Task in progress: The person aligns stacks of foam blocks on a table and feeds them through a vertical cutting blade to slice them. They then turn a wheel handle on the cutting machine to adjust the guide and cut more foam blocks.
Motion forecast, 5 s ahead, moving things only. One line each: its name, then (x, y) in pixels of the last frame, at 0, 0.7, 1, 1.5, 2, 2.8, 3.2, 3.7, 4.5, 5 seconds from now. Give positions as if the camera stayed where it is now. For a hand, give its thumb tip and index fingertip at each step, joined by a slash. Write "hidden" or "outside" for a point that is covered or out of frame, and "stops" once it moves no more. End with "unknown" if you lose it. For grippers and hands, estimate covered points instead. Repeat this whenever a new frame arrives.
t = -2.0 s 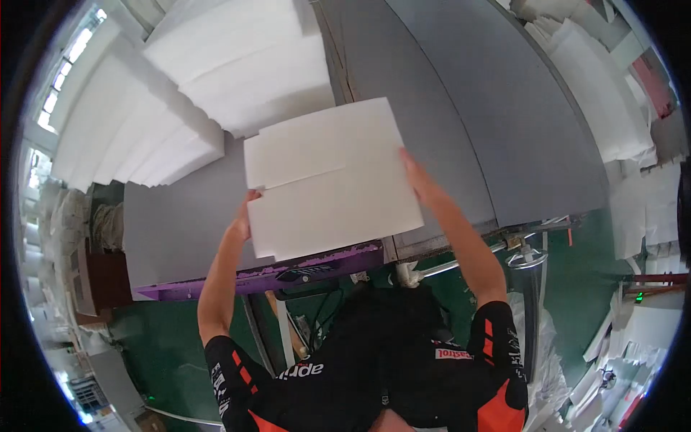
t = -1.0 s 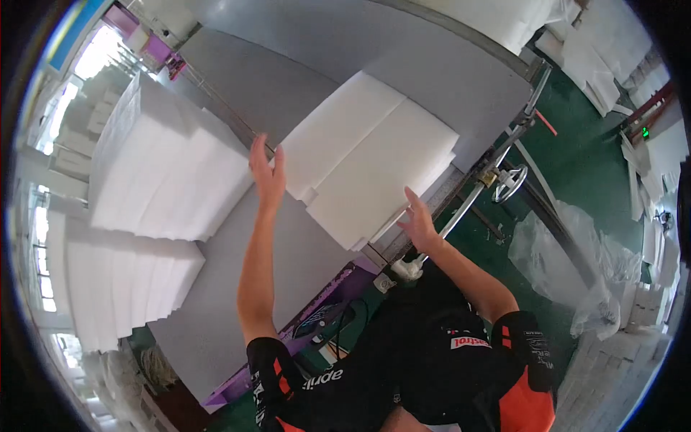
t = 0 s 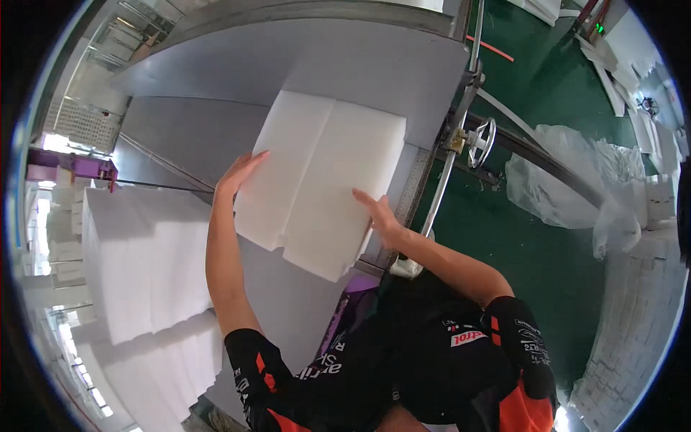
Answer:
stack of white foam sheets: (343, 189) (347, 187) (349, 188) (336, 194) (326, 204) (338, 195) (344, 190) (344, 191) (333, 198) (332, 202)
stack of white foam sheets: (283, 164) (282, 165) (283, 164) (279, 179) (268, 180) (281, 185) (278, 174) (282, 170) (276, 192) (268, 182)
left hand: (266, 154)/(262, 161) (256, 264)/(259, 253) (272, 245)/(285, 228) (268, 250)/(284, 235) (270, 247)/(281, 234) (274, 247)/(284, 234) (278, 242)/(280, 233) (277, 241)/(282, 232) (271, 248)/(282, 236) (273, 241)/(270, 232)
right hand: (353, 196)/(361, 195) (295, 221)/(284, 192) (295, 219)/(284, 193) (292, 220)/(281, 193) (292, 220)/(282, 195) (291, 219)/(282, 192) (291, 218)/(283, 191) (291, 216)/(283, 191) (280, 224)/(268, 198) (280, 225)/(264, 202)

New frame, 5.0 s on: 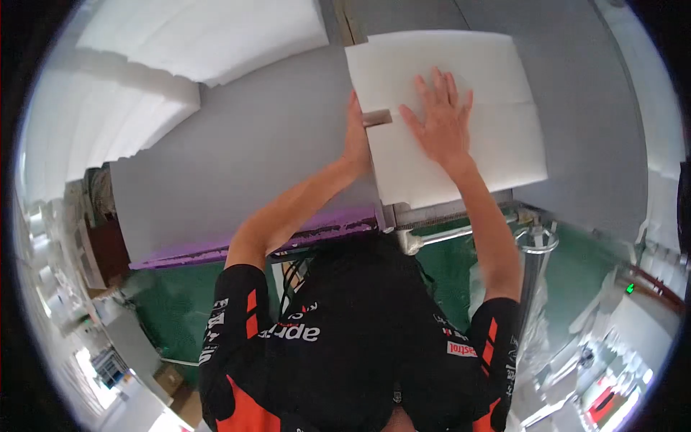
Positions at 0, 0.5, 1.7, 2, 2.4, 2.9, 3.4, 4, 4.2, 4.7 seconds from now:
left hand: (368, 108)/(365, 94) (365, 99)/(355, 93) (382, 111)/(371, 89) (387, 113)/(370, 86) (383, 102)/(369, 78) (371, 99)/(375, 82) (358, 95)/(363, 82) (359, 96)/(357, 79) (356, 97)/(357, 83) (359, 101)/(364, 86)

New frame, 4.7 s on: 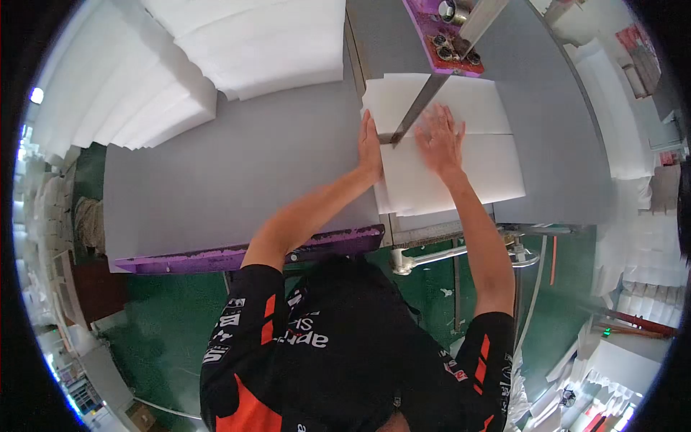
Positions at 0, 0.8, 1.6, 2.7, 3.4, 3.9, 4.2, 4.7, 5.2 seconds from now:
stack of white foam sheets: (443, 104) (420, 98) (429, 97) (438, 102) (440, 105) stops
small white foam offcut: hidden hidden (350, 147) (350, 147) (350, 147) (350, 147) (350, 147) (290, 132) (290, 131)
small white foam offcut: hidden hidden hidden (349, 134) (349, 134) (349, 134) (349, 134) (341, 138) (347, 149)
small white foam offcut bunch: hidden hidden (381, 191) (385, 178) (377, 186) (376, 193) (356, 192) (314, 130) (298, 130)
left hand: (373, 123)/(375, 114) (380, 133)/(384, 123) (317, 225)/(317, 223) (390, 185)/(371, 175) (389, 185)/(364, 172) (381, 192)/(360, 170) (348, 182)/(336, 163) (312, 136)/(301, 129) (289, 131)/(290, 125)
right hand: (416, 130)/(424, 110) (419, 130)/(425, 113) (415, 125)/(424, 110) (413, 128)/(421, 112) (416, 127)/(423, 112) (415, 128)/(422, 111) (405, 125)/(412, 105) (339, 144)/(356, 141) (341, 149)/(349, 148)

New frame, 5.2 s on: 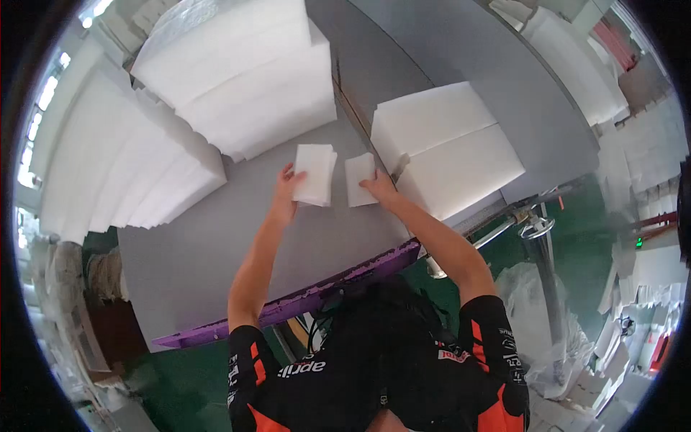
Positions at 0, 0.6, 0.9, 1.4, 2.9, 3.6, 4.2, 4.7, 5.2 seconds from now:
stack of white foam sheets: (462, 171) (462, 171) (462, 171) (462, 171) (462, 171) (461, 175) (430, 172) (438, 151) (374, 172)
stack of white foam sheets: (432, 119) (432, 119) (432, 119) (432, 119) (432, 119) (432, 119) (386, 129) (379, 161) (314, 197)
small white foam offcut: (322, 179) (464, 233) (575, 316) (603, 345) hidden hidden hidden hidden hidden
small white foam offcut: (361, 179) (398, 200) (515, 280) (599, 345) hidden hidden hidden hidden hidden
small white foam offcut bunch: (313, 173) (391, 198) (510, 277) (597, 343) hidden hidden hidden hidden hidden
left hand: (309, 177)/(304, 170) (368, 203)/(373, 185) (510, 275)/(512, 249) (520, 319)/(523, 310) (480, 288)/(477, 276) (362, 109)/(366, 111) (323, 138)/(333, 135) (351, 187)/(354, 187) (296, 235)/(294, 228)
right hand: (357, 180)/(362, 177) (399, 230)/(434, 189) (520, 295)/(526, 267) (594, 347)/(591, 337) (495, 285)/(490, 277) (468, 215)/(460, 209) (443, 209)/(432, 208) (477, 158)/(460, 157) (420, 173)/(402, 181)

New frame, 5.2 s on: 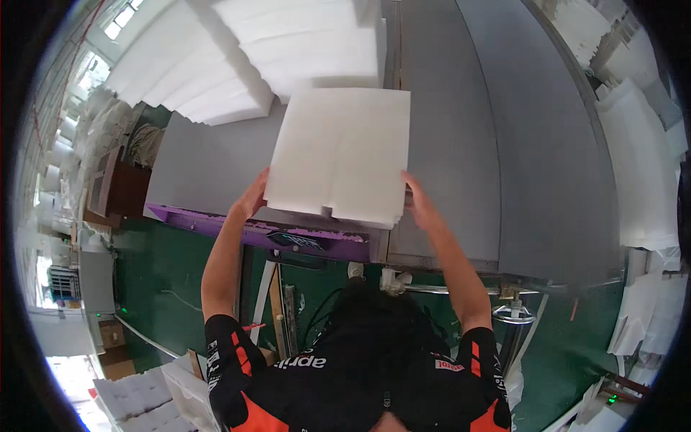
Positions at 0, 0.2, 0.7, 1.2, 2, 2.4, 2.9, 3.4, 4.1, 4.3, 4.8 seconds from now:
stack of white foam sheets: (371, 157) (338, 153) (328, 150) (344, 136) (389, 171) (407, 179) (373, 193) stops
stack of white foam sheets: (308, 149) (278, 147) (269, 148) (265, 139) (402, 81) (413, 108) (409, 118) (405, 98) (309, 126) (260, 142) (225, 137)
bundle of white foam sheets: hidden hidden hidden hidden hidden hidden hidden (436, 166) (429, 185) (427, 186) (432, 180)
left hand: (274, 169)/(284, 168) (246, 164)/(259, 165) (241, 171)/(251, 178) (233, 183)/(243, 179) (342, 42)/(349, 31) (356, 82)/(357, 78) (344, 96)/(342, 85) (321, 140)/(314, 126) (257, 134)/(257, 115) (222, 153)/(219, 138) (344, 154)/(356, 153)
right hand: (406, 174)/(396, 179) (367, 172)/(362, 178) (343, 168)/(341, 171) (372, 167)/(370, 162) (354, 208)/(348, 203) (375, 220)/(366, 216) (475, 124)/(472, 120) (516, 185)/(506, 177) (505, 200)/(495, 193) (505, 193)/(491, 184) (498, 212)/(491, 200)

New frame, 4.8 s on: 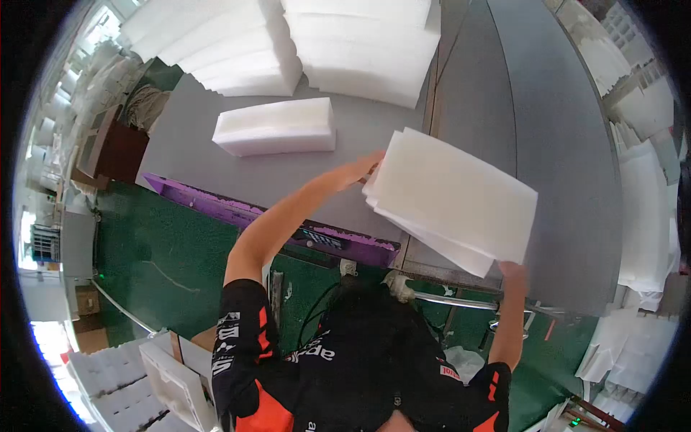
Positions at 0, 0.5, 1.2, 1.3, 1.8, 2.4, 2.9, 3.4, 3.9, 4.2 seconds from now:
stack of white foam sheets: (437, 232) (437, 232) (437, 232) (437, 232) (444, 179) (454, 171) (434, 170) (424, 171) (455, 170) (435, 180)
bundle of white foam sheets: (456, 194) (391, 140) (271, 154) stops
left hand: (388, 157)/(394, 156) (295, 141)/(283, 112) (265, 176)/(263, 149) (322, 199)/(325, 167) (405, 112)/(404, 112) (425, 165)/(416, 166) (391, 159)/(389, 170) (387, 162)/(391, 172) (392, 166)/(393, 148) (390, 175)/(388, 167)
right hand: (516, 237)/(511, 224) (462, 226)/(490, 183) (435, 207)/(461, 182) (492, 226)/(515, 217) (465, 242)/(453, 236) (477, 209)/(469, 201) (427, 227)/(448, 204) (410, 223)/(438, 202) (381, 246)/(395, 214) (451, 228)/(473, 219)

